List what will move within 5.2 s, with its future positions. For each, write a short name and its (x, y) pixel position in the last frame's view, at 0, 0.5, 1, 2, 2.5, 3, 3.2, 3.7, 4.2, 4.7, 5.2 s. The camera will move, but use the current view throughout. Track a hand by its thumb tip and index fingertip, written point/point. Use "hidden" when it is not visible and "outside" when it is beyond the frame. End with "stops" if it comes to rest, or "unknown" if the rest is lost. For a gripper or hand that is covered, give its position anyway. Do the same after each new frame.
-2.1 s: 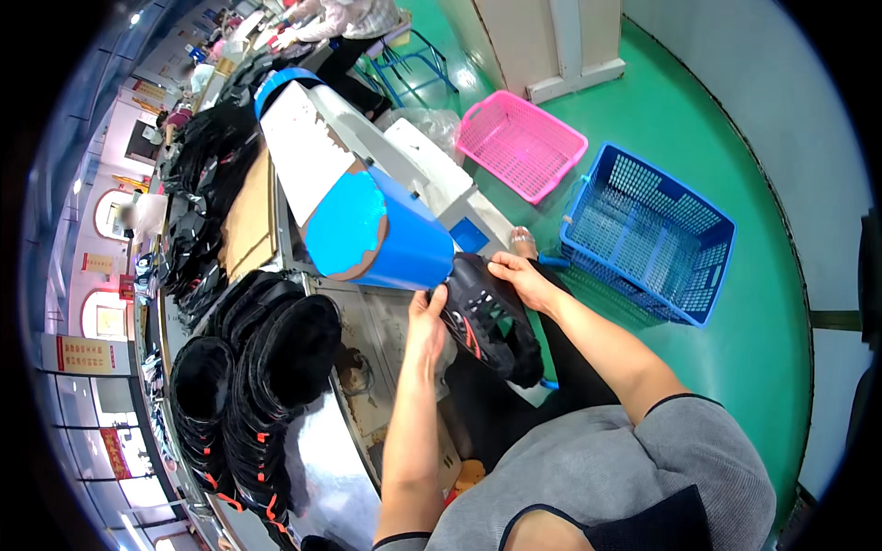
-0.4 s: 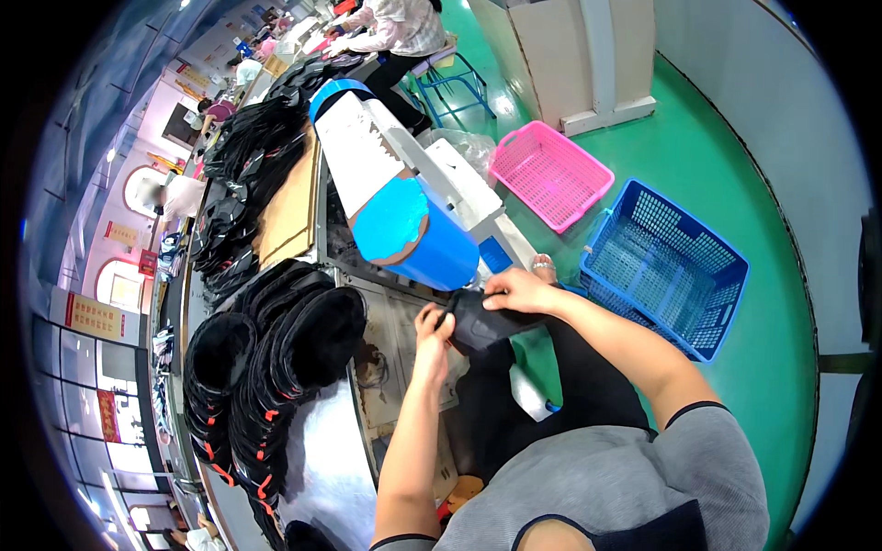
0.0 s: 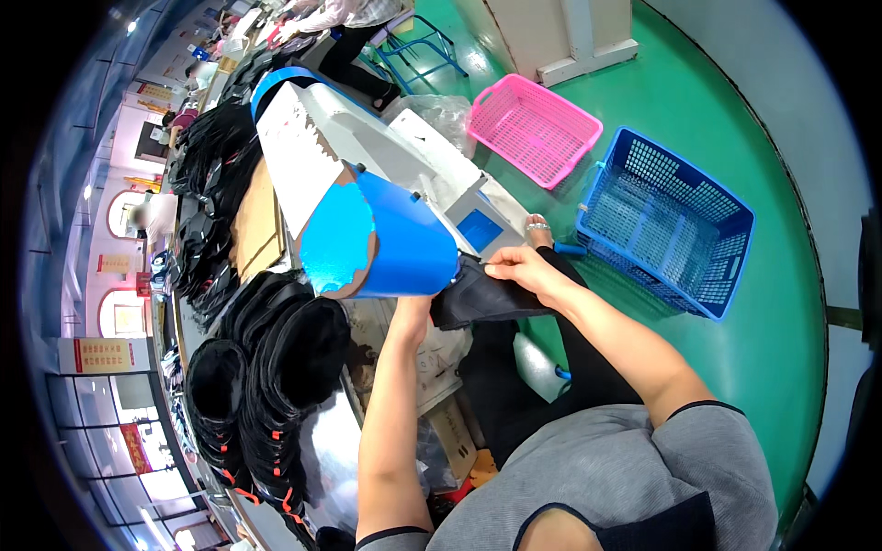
black fur-lined shoe upper: (482, 296) (478, 340) (416, 330) (447, 305) (315, 465) (340, 544) (335, 537) stops
black fur-lined shoe upper: (306, 354) (306, 354) (306, 354) (306, 354) (306, 354) (306, 354) (312, 351) (332, 354) (463, 366) (500, 315) (493, 299)
left hand: (439, 272)/(437, 260) (392, 347)/(412, 334) (432, 340)/(417, 319) (448, 299)/(438, 287) (367, 503)/(352, 491) (377, 532)/(364, 532) (355, 484)/(342, 477) (303, 377)/(278, 365) (401, 356)/(424, 340) (447, 307)/(458, 288) (461, 297)/(456, 285)
right hand: (482, 269)/(482, 273) (493, 320)/(492, 317) (474, 308)/(470, 301) (471, 283)/(469, 272) (418, 390)/(405, 380) (308, 363)/(287, 329) (288, 344)/(293, 335) (337, 332)/(336, 333) (480, 360)/(467, 358) (481, 274)/(488, 272) (494, 256)/(494, 263)

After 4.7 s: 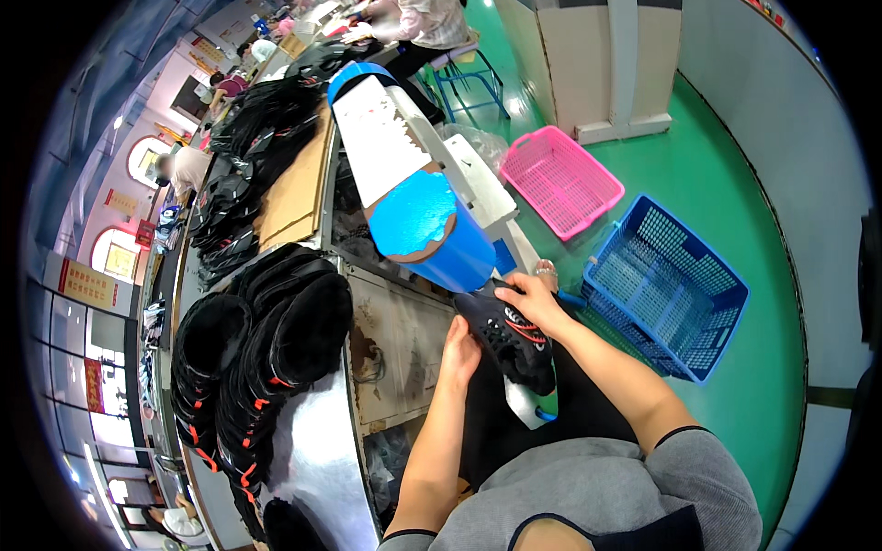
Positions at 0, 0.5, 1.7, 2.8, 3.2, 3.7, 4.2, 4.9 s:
black fur-lined shoe upper: (507, 335) (504, 319) (509, 373) (503, 328) (452, 352) (470, 315) (477, 314) (281, 477)
left hand: (461, 317)/(473, 304) (477, 311)/(474, 299) (480, 387)/(471, 377) (444, 308)/(436, 292) (417, 352)/(433, 340) (455, 301)/(445, 285) (448, 289)/(446, 278) (315, 510)/(307, 497)
right hand: (499, 293)/(504, 294) (513, 281)/(510, 287) (522, 350)/(516, 324) (506, 309)/(501, 310) (496, 349)/(481, 343) (481, 300)/(488, 294) (489, 293)/(486, 280) (433, 396)/(424, 393)

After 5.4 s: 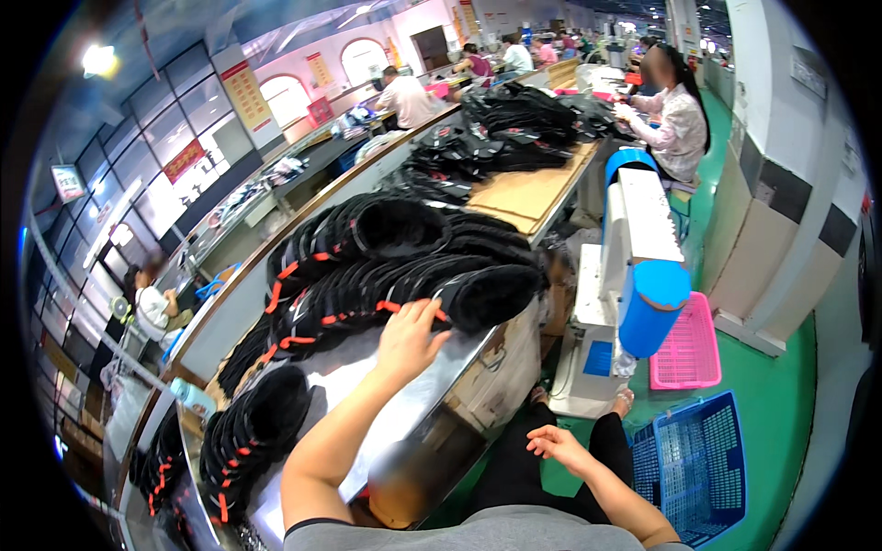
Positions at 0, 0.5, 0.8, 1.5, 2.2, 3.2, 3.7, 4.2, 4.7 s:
black fur-lined shoe upper: (488, 296) (530, 386) (578, 438) (600, 412) (596, 423) (594, 402) (606, 389) (588, 406) (589, 367)
left hand: (441, 340)/(430, 305) (525, 367)/(532, 356) (600, 414)/(614, 422) (587, 380)/(594, 375) (578, 393)/(582, 391) (570, 379)/(571, 378) (597, 346)/(597, 347) (541, 362)/(555, 377) (582, 377)/(582, 359)
right hand: (536, 441)/(529, 438) (603, 398)/(596, 382) (630, 392)/(615, 390) (617, 362)/(615, 371) (611, 376)/(612, 387) (595, 400)/(597, 386) (616, 373)/(611, 376) (607, 407)/(602, 407) (600, 382)/(599, 376)

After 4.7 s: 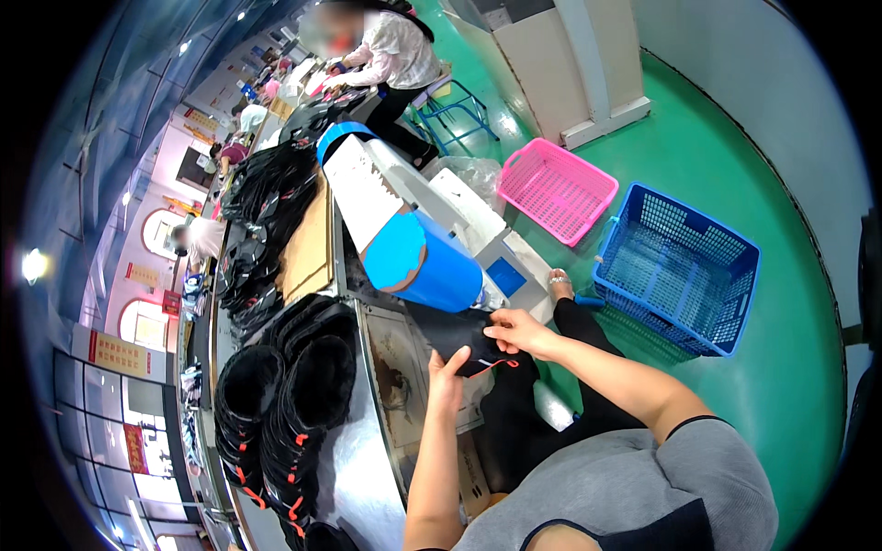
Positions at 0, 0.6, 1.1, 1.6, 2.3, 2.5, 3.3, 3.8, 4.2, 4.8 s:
black fur-lined shoe upper: (462, 336) (481, 322) (429, 371) outside stops
black fur-lined shoe upper: (320, 384) (320, 384) (320, 384) (320, 384) (336, 395) (332, 413) (372, 428) (520, 378) (526, 344) (514, 337)
left hand: (466, 349)/(456, 331) (454, 299)/(453, 294) (492, 410)/(472, 385) outside (309, 400)/(307, 394) (306, 415)/(302, 408) (335, 427)/(328, 419) (456, 368)/(490, 354) (475, 330)/(478, 328) (487, 316)/(480, 305)
right hand: (490, 331)/(487, 324) (493, 302)/(497, 301) (494, 364)/(497, 365) (490, 424)/(487, 426) (528, 396)/(525, 397) (496, 402)/(492, 401) (368, 376)/(368, 362) (493, 335)/(492, 338) (491, 304)/(500, 293) (509, 288)/(510, 288)

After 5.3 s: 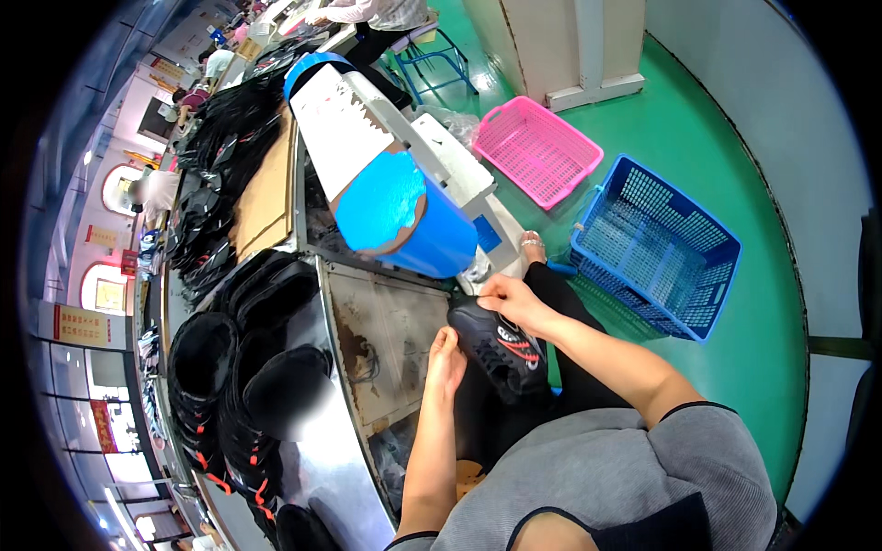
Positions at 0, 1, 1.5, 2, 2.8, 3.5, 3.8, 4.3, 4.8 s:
black fur-lined shoe upper: (498, 350) (484, 316) (483, 298) (477, 348) (459, 292) (392, 353) (299, 515) (300, 523) (300, 523)
black fur-lined shoe upper: (288, 387) (288, 387) (288, 387) (288, 387) (288, 387) (288, 387) (288, 387) (288, 387) (409, 376)
left hand: (452, 327)/(457, 324) (442, 306)/(441, 305) (443, 257)/(441, 254) (419, 345)/(447, 336) (445, 274)/(438, 263) (457, 405)/(438, 377) (329, 527)/(325, 520) (358, 389)/(314, 383) (434, 404)/(438, 381)
right hand: (482, 298)/(485, 295) (482, 303)/(483, 292) (483, 269)/(482, 274) (498, 333)/(495, 329) (477, 271)/(480, 268) (464, 342)/(465, 342) (439, 376)/(432, 376) (480, 368)/(474, 369) (464, 335)/(447, 317)

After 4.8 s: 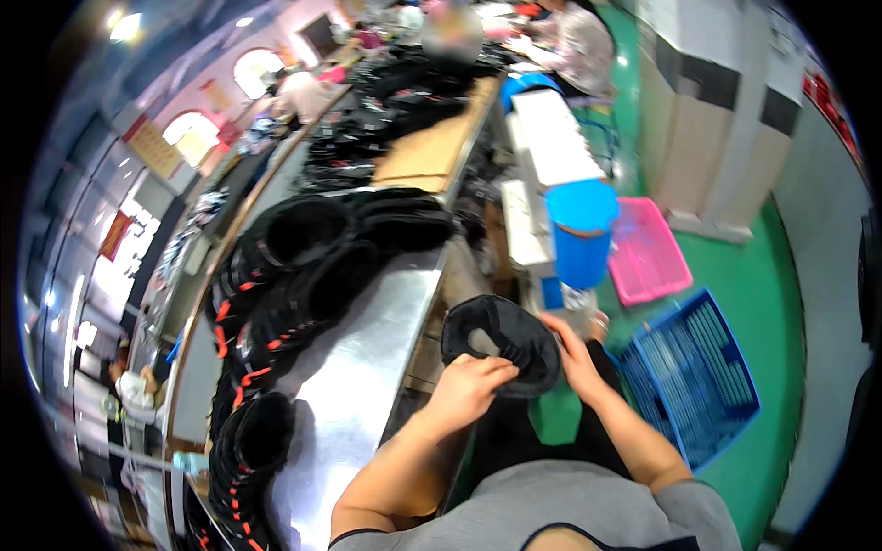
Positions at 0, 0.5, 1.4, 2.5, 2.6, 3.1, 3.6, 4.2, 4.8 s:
black fur-lined shoe upper: (500, 346) (585, 350) (573, 336) (582, 373) (577, 378) (563, 331) (554, 331) (563, 330) (526, 338)
left hand: (492, 386)/(510, 367) (543, 323)/(549, 315) (565, 311)/(564, 297) (549, 409)/(538, 390) (541, 411)/(533, 393) (533, 313)/(536, 309) (522, 295)/(528, 288) (543, 292)/(539, 285) (513, 329)/(524, 324)
right hand: (548, 342)/(540, 323) (581, 310)/(585, 314) (590, 305)/(586, 310) (616, 350)/(607, 347) (620, 347)/(623, 339) (562, 319)/(566, 314) (561, 311)/(571, 300) (575, 314)/(582, 302) (568, 350)/(564, 334)

